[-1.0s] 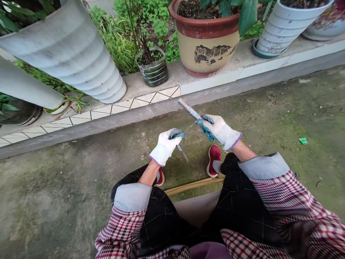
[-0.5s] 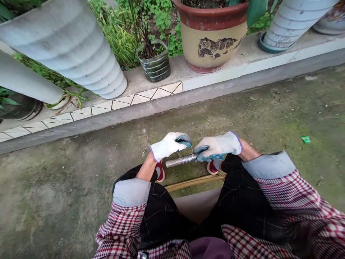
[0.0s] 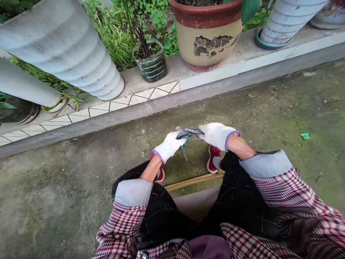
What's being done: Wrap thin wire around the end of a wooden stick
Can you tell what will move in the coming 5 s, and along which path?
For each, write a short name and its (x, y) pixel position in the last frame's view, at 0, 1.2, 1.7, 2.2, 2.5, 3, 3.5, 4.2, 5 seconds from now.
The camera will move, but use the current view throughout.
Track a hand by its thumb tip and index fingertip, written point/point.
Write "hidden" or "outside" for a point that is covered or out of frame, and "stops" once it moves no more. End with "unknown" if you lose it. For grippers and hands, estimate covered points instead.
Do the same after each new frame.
wooden stick with wire-wrapped end: hidden (196, 133) (189, 156) (198, 132) (196, 121) (191, 151) (197, 133) (191, 137) (193, 124)
thin metal wire: (191, 132) (189, 135) (189, 150) (191, 133) (191, 129) (188, 148) (191, 134) (186, 137) (189, 129)
short stick wire spool: (183, 153) (177, 149) (180, 152) hidden hidden hidden hidden (172, 150) hidden
left hand: (187, 139)/(189, 138) (184, 142)/(183, 143) (186, 143)/(187, 141) (185, 140)/(186, 140) (185, 141)/(187, 139) (185, 144)/(186, 144) (185, 143)/(187, 142) (185, 138)/(185, 139) (185, 140)/(187, 137)

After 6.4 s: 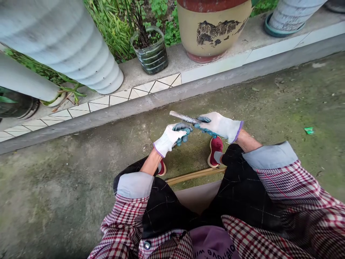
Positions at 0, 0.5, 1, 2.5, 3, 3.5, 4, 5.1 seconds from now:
wooden stick with wire-wrapped end: (194, 121) (192, 143) hidden hidden (192, 123) (193, 128) (191, 130) (191, 162)
thin metal wire: (191, 124) (189, 141) (191, 126) (191, 128) (189, 124) (188, 127) (186, 129) (187, 164)
short stick wire spool: hidden (173, 149) (205, 174) stops
left hand: (188, 132)/(191, 131) (188, 136)/(189, 135) (188, 134)/(190, 132) (188, 134)/(189, 133) (190, 132)/(189, 131) (188, 135)/(189, 128) (195, 135)/(189, 134) (198, 171)/(191, 169)
right hand: (196, 126)/(202, 128) (200, 148)/(202, 148) unknown

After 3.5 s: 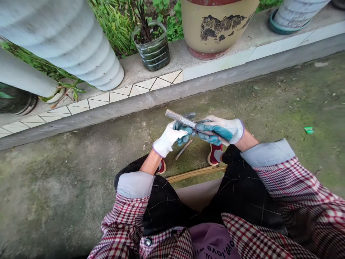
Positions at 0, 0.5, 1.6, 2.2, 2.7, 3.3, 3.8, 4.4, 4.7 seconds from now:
wooden stick with wire-wrapped end: (195, 126) (192, 128) (192, 160) (215, 151) (208, 186) (207, 138) (208, 166) (207, 141) (203, 142)
thin metal wire: (189, 125) (187, 127) (188, 162) (202, 162) (199, 174) (200, 142) (201, 162) (201, 143) (199, 144)
left hand: (189, 132)/(190, 126) (196, 133)/(190, 132) (199, 169)/(192, 167) (193, 178)/(193, 175) (194, 170)/(193, 169) (199, 151)/(196, 149) (197, 155)/(195, 153) (199, 153)/(198, 152) (198, 154)/(198, 151)
right hand: (194, 129)/(196, 135) (196, 129)/(195, 133) (197, 169)/(192, 158) (218, 160)/(213, 155) (211, 186)/(214, 183) (205, 144)/(208, 144) (214, 171)/(213, 170) (209, 147)/(209, 144) (205, 147)/(205, 147)

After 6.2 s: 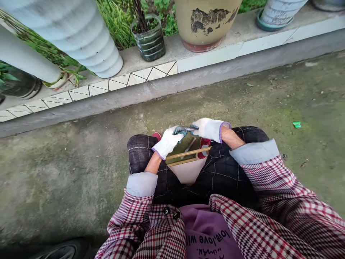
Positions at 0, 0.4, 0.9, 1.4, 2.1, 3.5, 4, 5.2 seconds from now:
wooden stick with wire-wrapped end: (190, 129) (187, 124) (190, 148) (189, 141) (188, 132) (184, 121) (194, 100) hidden
thin metal wire: (186, 129) (184, 126) (186, 146) (186, 131) (180, 129) (179, 120) (190, 98) (190, 104)
left hand: (184, 134)/(185, 135) (184, 133)/(184, 133) (183, 145)/(183, 144) (182, 134)/(182, 135) (182, 134)/(182, 126) (179, 125)/(176, 124) (187, 101)/(187, 102) (185, 103)/(186, 106)
right hand: (191, 134)/(194, 134) (189, 128)/(193, 130) (196, 150)/(197, 150) unknown

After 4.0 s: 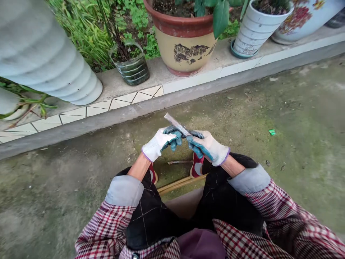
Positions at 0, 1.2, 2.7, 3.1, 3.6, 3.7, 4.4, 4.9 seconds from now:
wooden stick with wire-wrapped end: (187, 134) hidden (185, 141) (187, 126) (183, 119) (184, 123) (185, 124) (183, 119)
thin metal wire: (182, 132) (182, 131) (181, 139) (182, 126) (180, 121) stops
left hand: (180, 137)/(180, 136) (176, 130)/(177, 132) (177, 136)/(178, 135) (179, 129)/(180, 129) stops

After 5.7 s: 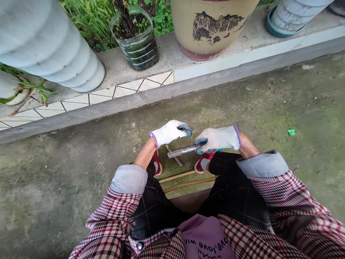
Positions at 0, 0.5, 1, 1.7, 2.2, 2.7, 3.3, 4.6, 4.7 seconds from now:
wooden stick with wire-wrapped end: (194, 147) (196, 120) (195, 128) (197, 125) (197, 121) (193, 138) (196, 119) (195, 125) (195, 126)
thin metal wire: (191, 141) (192, 121) (189, 127) (192, 125) (192, 121) (191, 136) (192, 121) (191, 129) (191, 126)
left hand: (189, 135)/(190, 135) (191, 127)/(191, 128) (189, 130)/(189, 130) (190, 129)/(192, 129) (190, 127)/(190, 127) (188, 133)/(189, 135) (191, 127)/(193, 126) (188, 132)/(191, 134) (189, 131)/(193, 130)
right hand: (201, 150)/(204, 151) (199, 125)/(203, 127) (197, 136)/(199, 136) (198, 130)/(204, 130) (197, 128)/(200, 128) (199, 143)/(205, 142) (197, 125)/(203, 127) unknown

